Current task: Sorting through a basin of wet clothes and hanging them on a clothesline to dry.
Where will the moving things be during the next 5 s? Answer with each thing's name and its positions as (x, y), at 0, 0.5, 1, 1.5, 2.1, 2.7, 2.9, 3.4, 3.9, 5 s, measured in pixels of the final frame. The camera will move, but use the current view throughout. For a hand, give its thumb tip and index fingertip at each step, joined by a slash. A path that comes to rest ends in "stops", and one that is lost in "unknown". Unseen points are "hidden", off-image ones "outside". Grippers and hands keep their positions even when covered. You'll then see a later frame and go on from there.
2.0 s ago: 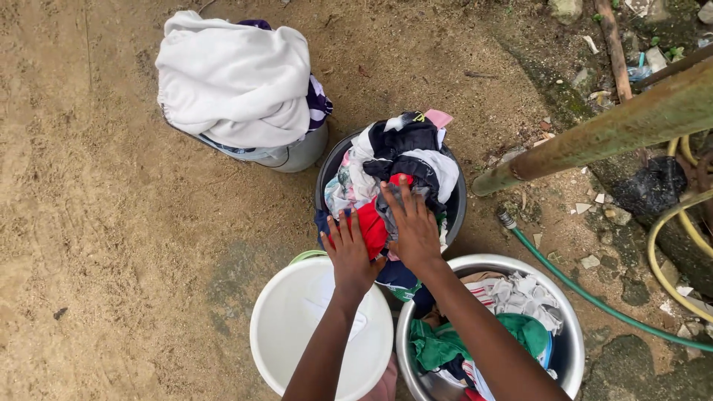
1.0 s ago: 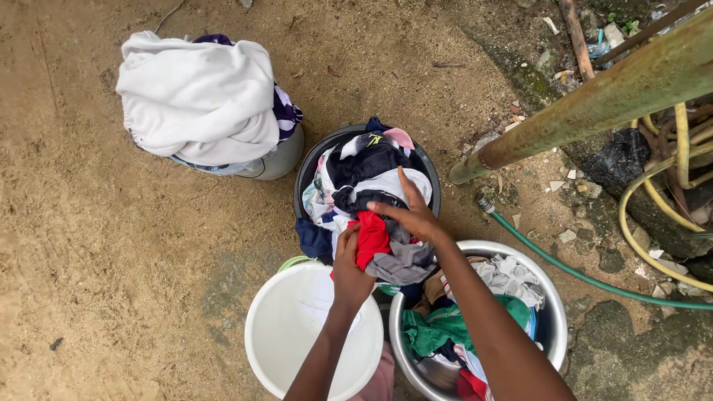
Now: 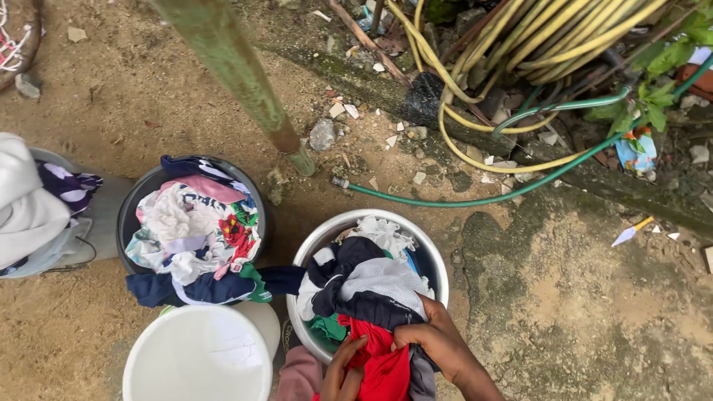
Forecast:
bundle of red, grey, black and white clothes: (368, 306) (409, 292) (394, 270) (388, 256) stops
white garment with red trim and green print: (206, 226) (206, 226) (206, 226) (206, 226) (206, 226) (235, 219) (232, 217) (196, 280) (331, 323) (380, 333)
dark navy garment with green patch: (239, 286) (239, 286) (239, 286) (239, 286) (262, 283) (267, 282) (264, 279) (219, 268) (257, 271) (257, 271)
left hand: (354, 371)/(358, 346) (362, 326)/(361, 288) (373, 324)/(368, 302) (348, 322)/(349, 311) (243, 290)/(218, 277) (259, 301)/(252, 270) (271, 281)/(253, 265) (235, 273)/(203, 246) (348, 322)/(344, 294) (373, 361)/(373, 346)
right hand: (400, 339)/(382, 306) (412, 318)/(416, 301) (394, 325)/(397, 298) (395, 337)/(391, 311) (296, 289)/(290, 268) (280, 268)/(283, 258) (270, 258)/(277, 250) (231, 284)/(228, 289) (356, 318)/(353, 316) (397, 336)/(402, 311)

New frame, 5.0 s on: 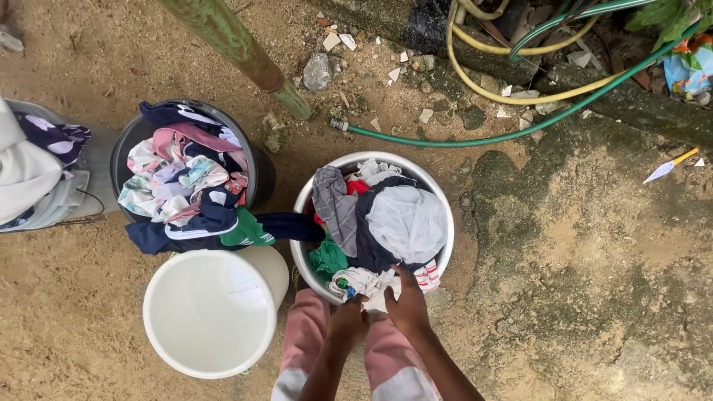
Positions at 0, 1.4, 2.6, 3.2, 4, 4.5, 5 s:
white floral garment with pink ties: (173, 184) (180, 188) (146, 201) (221, 192) (222, 154) (193, 135) (162, 147)
navy and white jersey: (198, 212) (198, 212) (184, 186) (170, 210) (243, 227) (234, 217) (241, 219)
left hand: (364, 312)/(365, 298) (199, 215)/(179, 209) (203, 209)/(143, 201) (219, 234)/(174, 188) (216, 230)/(150, 194) (197, 244)/(172, 204) (238, 235)/(241, 224)
right hand: (386, 289)/(393, 264) (219, 188)/(214, 169) (262, 229)/(255, 214) (309, 205)/(298, 183) (278, 172)/(257, 161) (236, 189)/(224, 167) (235, 186)/(222, 181)

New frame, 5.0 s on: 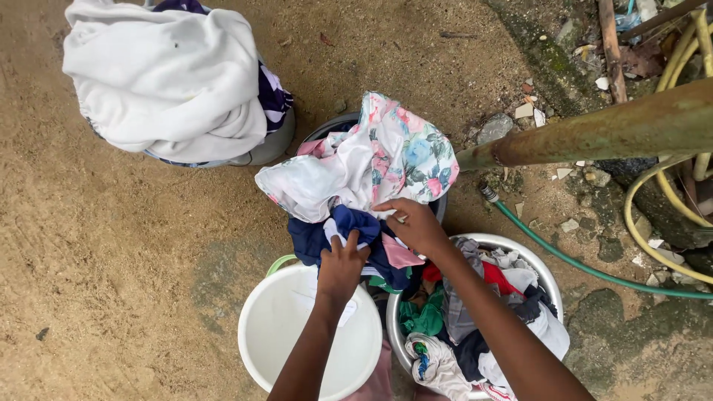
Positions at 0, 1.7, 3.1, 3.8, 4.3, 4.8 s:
white floral garment with pink ties: (362, 165) (381, 155) stops
navy and white jersey: (351, 239) (460, 358) (487, 319) (505, 320) stops
left hand: (356, 263)/(363, 253) outside (382, 266)/(392, 252) (373, 244)/(381, 230) (369, 246)/(382, 226) (376, 250)/(374, 246)
right hand: (386, 223)/(373, 210) outside (490, 333)/(509, 319) (442, 292)/(459, 265) (386, 264)/(395, 229) (386, 262)/(392, 248)

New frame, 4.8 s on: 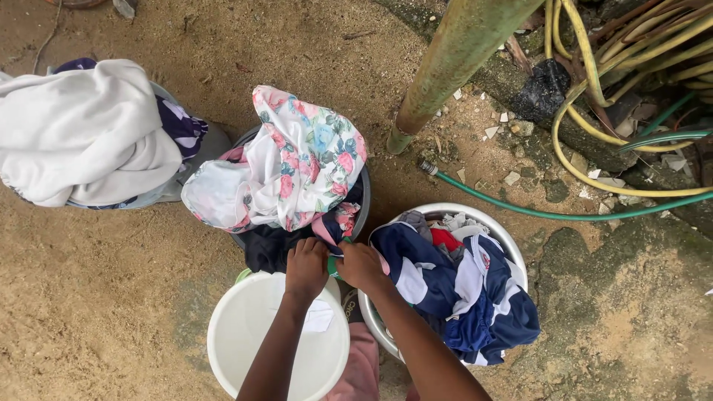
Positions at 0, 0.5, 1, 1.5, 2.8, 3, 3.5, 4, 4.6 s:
white floral garment with pink ties: (284, 165) (292, 181) (284, 184) (293, 166) (304, 164) stops
navy and white jersey: (462, 287) (447, 295) (453, 312) (448, 287) (447, 300) (445, 307) (453, 306) (462, 306) (456, 294)
left hand: (325, 253)/(323, 251) (376, 284)/(367, 267) (301, 226)/(297, 223) (260, 221)/(266, 172) (420, 337)/(404, 308) (395, 333)/(387, 311) (407, 371)/(405, 358) (455, 388)/(442, 365) (446, 328)/(456, 304)
right hand: (340, 263)/(343, 247) (422, 343)/(415, 343) (419, 386)/(419, 365) (466, 323)/(467, 310) (459, 343)/(486, 317) (477, 348)/(499, 341) (417, 368)/(422, 367) (465, 352)/(463, 350) (467, 303)/(467, 298)

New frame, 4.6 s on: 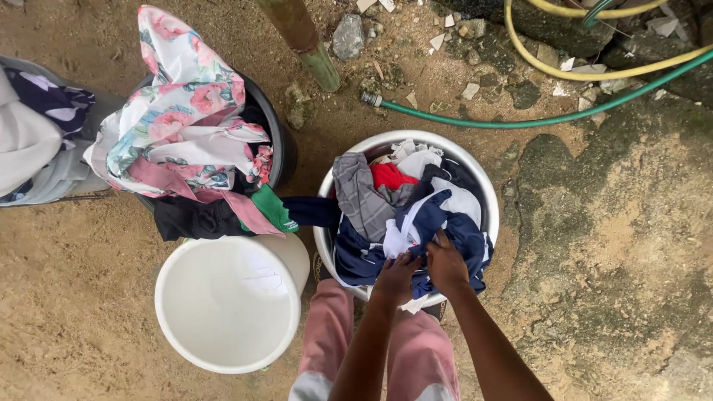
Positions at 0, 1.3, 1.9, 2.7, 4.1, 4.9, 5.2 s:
navy and white jersey: (414, 245) (430, 367) stops
pink and white striped shirt: (262, 164) (272, 200) (366, 296) (432, 249) (427, 261) (448, 284) (509, 366)
dark navy garment with green patch: (262, 212) (265, 234) (265, 244) stops
left hand: (409, 281)/(416, 255) (293, 237)/(259, 203) (339, 279)/(340, 243) (377, 283)/(360, 244) (406, 312)/(396, 286) (435, 357)/(423, 307) (461, 388)/(471, 326)
right hand: (427, 253)/(427, 247) (296, 227)/(310, 222) (479, 345)/(474, 338) (473, 288)/(477, 266) (420, 302)/(439, 273) (432, 323)/(425, 313) (524, 348)/(514, 333)

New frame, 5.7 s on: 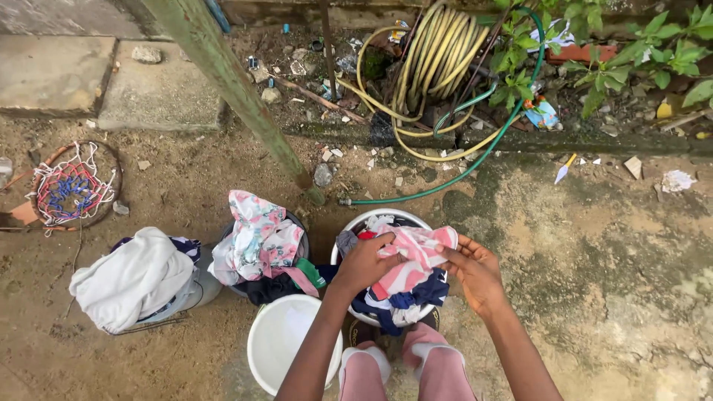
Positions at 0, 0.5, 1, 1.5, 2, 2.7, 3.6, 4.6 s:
pink and white striped shirt: (412, 256) (412, 290) (449, 272) (624, 306) outside outside outside outside
left hand: (406, 263)/(396, 242) (425, 267)/(429, 264) (449, 266)/(437, 226) (621, 262)/(618, 249) outside outside outside outside
right hand: (442, 251)/(443, 240) (439, 312)/(423, 230) (509, 236)/(504, 238) (711, 336)/outside outside outside outside outside

